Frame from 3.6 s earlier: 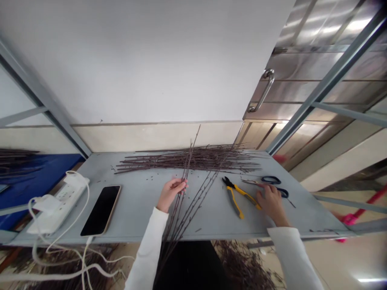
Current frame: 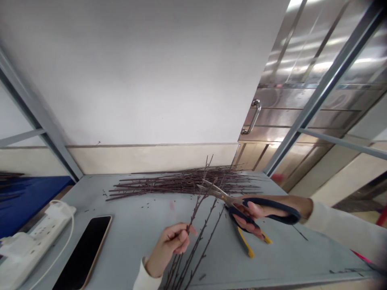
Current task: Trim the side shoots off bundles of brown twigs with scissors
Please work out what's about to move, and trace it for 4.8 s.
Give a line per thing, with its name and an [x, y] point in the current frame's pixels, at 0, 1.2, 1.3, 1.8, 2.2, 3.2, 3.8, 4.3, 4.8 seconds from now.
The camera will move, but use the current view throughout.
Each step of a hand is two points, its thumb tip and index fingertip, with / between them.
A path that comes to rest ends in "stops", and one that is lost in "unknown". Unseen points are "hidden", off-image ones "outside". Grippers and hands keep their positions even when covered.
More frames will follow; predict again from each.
scissors with dark blue handles: [237, 203] [257, 237] [257, 232] [227, 207] [205, 199] [241, 181] [221, 184] [225, 186] [233, 200]
small bunch of brown twigs with side shoots: [193, 234] [187, 228] [187, 228] [186, 237] [181, 252] [195, 212] [193, 214] [192, 218] [191, 222]
left hand: [188, 229]/[194, 237] [192, 205]/[190, 204] [192, 204]/[190, 203] [196, 203]/[191, 201] [187, 196]/[184, 194] [193, 203]/[192, 207] [191, 205]/[190, 210] [190, 207]/[187, 214] [188, 210]/[187, 213]
right hand: [246, 196]/[247, 224] [253, 241]/[259, 252] [251, 238]/[256, 249] [208, 215]/[216, 217] [195, 203]/[201, 204] [254, 177]/[235, 198] [227, 174]/[218, 202] [225, 184]/[233, 208] [226, 208]/[235, 215]

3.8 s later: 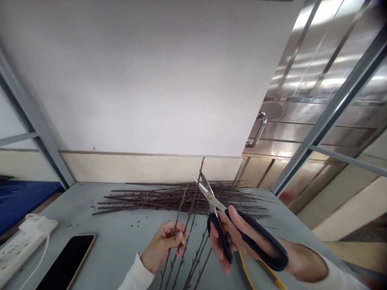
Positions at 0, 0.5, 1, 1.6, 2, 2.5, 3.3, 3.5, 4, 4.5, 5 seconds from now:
scissors with dark blue handles: [223, 215] [228, 218] [237, 235] [213, 258] [228, 271] [215, 270] [240, 242] [240, 239] [248, 232] [245, 243] [237, 239]
small bunch of brown twigs with side shoots: [187, 246] [186, 252] [184, 257] [180, 270] [182, 273] [183, 274] [191, 280] [191, 276] [191, 272] [189, 279] [192, 283]
left hand: [186, 234]/[184, 238] [184, 237]/[181, 243] [182, 241]/[181, 242] [184, 248]/[181, 246] [185, 253]/[182, 250] [188, 259]/[181, 258] [193, 251]/[191, 248] [192, 251]/[190, 250] [191, 252]/[190, 256] [192, 248]/[191, 247] [192, 246]/[190, 247]
right hand: [231, 202]/[219, 238] [228, 217]/[237, 248] [229, 246]/[239, 254] [202, 269]/[216, 276] [214, 281]/[230, 286] [202, 282]/[216, 282] [237, 251]/[245, 239] [238, 251]/[247, 238] [234, 234]/[243, 242] [237, 254]/[252, 254] [236, 247]/[246, 236]

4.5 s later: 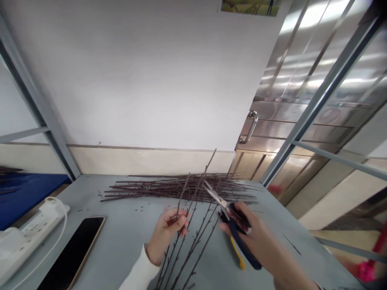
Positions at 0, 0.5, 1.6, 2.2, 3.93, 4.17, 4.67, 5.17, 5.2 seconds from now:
scissors with dark blue handles: [229, 213] [224, 211] [209, 181] [211, 169] hidden [279, 236] [266, 245] [241, 237] [239, 233]
small bunch of brown twigs with side shoots: [186, 238] [188, 241] [183, 240] [181, 237] [175, 230] [172, 230] [172, 231] [174, 226] [174, 225]
left hand: [189, 216]/[188, 218] [188, 215]/[187, 219] [184, 217]/[179, 220] [180, 228]/[173, 217] [174, 212]/[172, 207] [172, 210]/[172, 205] [176, 213]/[173, 206] [178, 214]/[175, 211] [178, 214]/[176, 212]
right hand: [223, 221]/[234, 221] [223, 217]/[231, 209] [193, 189]/[200, 189] [197, 176]/[204, 179] unknown

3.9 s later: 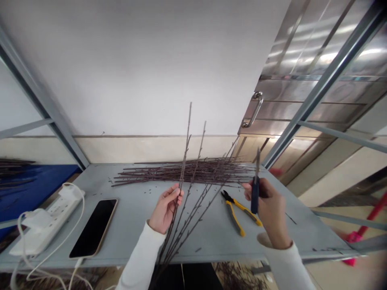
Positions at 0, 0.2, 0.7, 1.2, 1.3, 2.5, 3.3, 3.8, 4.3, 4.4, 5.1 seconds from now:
scissors with dark blue handles: hidden [278, 206] [266, 215] [242, 210] [241, 207] [218, 171] [217, 191] [225, 213] [222, 215] stops
small bunch of brown twigs with side shoots: [183, 205] [180, 206] [180, 208] [181, 204] [181, 202] [182, 197] [181, 206] [177, 208] [179, 206] [179, 205] [188, 201]
left hand: [181, 191]/[179, 187] [179, 189]/[178, 185] [182, 192]/[179, 187] [184, 193]/[181, 191] [184, 193]/[182, 192] [183, 197]/[182, 197] [182, 204]/[182, 196] [179, 199]/[181, 197] [182, 205]/[182, 198] [183, 205]/[182, 198] [187, 210]/[186, 203]

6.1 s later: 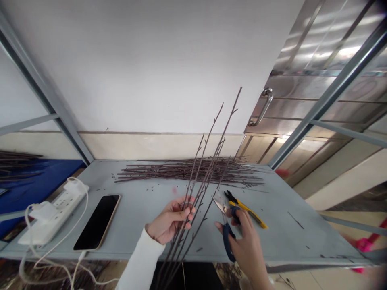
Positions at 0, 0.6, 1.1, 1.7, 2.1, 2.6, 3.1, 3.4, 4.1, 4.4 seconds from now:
scissors with dark blue handles: [227, 219] [246, 218] [232, 195] [208, 172] [208, 169] [217, 168] [222, 167] [217, 177] [199, 217] [205, 218]
small bunch of brown twigs with side shoots: [194, 201] [200, 204] [203, 199] [185, 202] [187, 204] [183, 206] [191, 206] [186, 207] [189, 203] [186, 210]
left hand: [193, 212]/[193, 203] [200, 220]/[198, 211] [199, 212]/[200, 207] [181, 195]/[185, 189] [183, 215]/[184, 211] [180, 211]/[180, 212] [183, 224]/[183, 215] [177, 217]/[180, 214] [182, 222]/[182, 216] [179, 221]/[178, 217]
right hand: [221, 221]/[228, 218] [229, 213]/[228, 209] [213, 192]/[216, 188] [195, 175]/[200, 173] [195, 174]/[199, 172] [205, 172]/[209, 171] [208, 171]/[213, 170] [206, 178]/[212, 178] [186, 215]/[193, 218] [191, 217]/[196, 219]

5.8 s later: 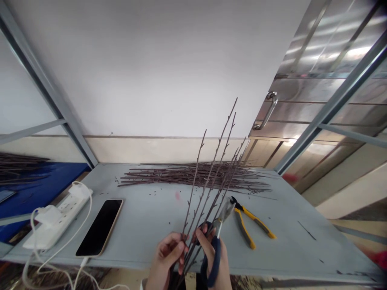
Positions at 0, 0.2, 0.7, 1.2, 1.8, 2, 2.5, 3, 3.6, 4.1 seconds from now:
scissors with dark blue handles: [216, 233] [216, 233] [213, 218] [216, 218] [217, 225] [217, 227] [224, 229] [246, 202] [245, 193] [248, 197]
small bunch of brown twigs with side shoots: [203, 208] [201, 208] [198, 195] [195, 198] [197, 205] [200, 205] [202, 208] [202, 212] [207, 215] [208, 217]
left hand: [185, 242]/[186, 243] [183, 243]/[184, 242] [183, 227]/[182, 223] [180, 221]/[177, 218] [180, 226]/[177, 222] [183, 228]/[179, 225] [183, 231]/[181, 229] [185, 240]/[184, 237] [187, 242]/[187, 239] [187, 242]/[187, 240]
right hand: [199, 231]/[202, 236] [197, 232]/[201, 236] [196, 215]/[202, 217] [200, 213]/[204, 215] [200, 222]/[204, 224] [200, 224]/[205, 227] [212, 223]/[213, 229] [257, 209]/[256, 205] [259, 201]/[254, 193] [272, 196]/[264, 202]

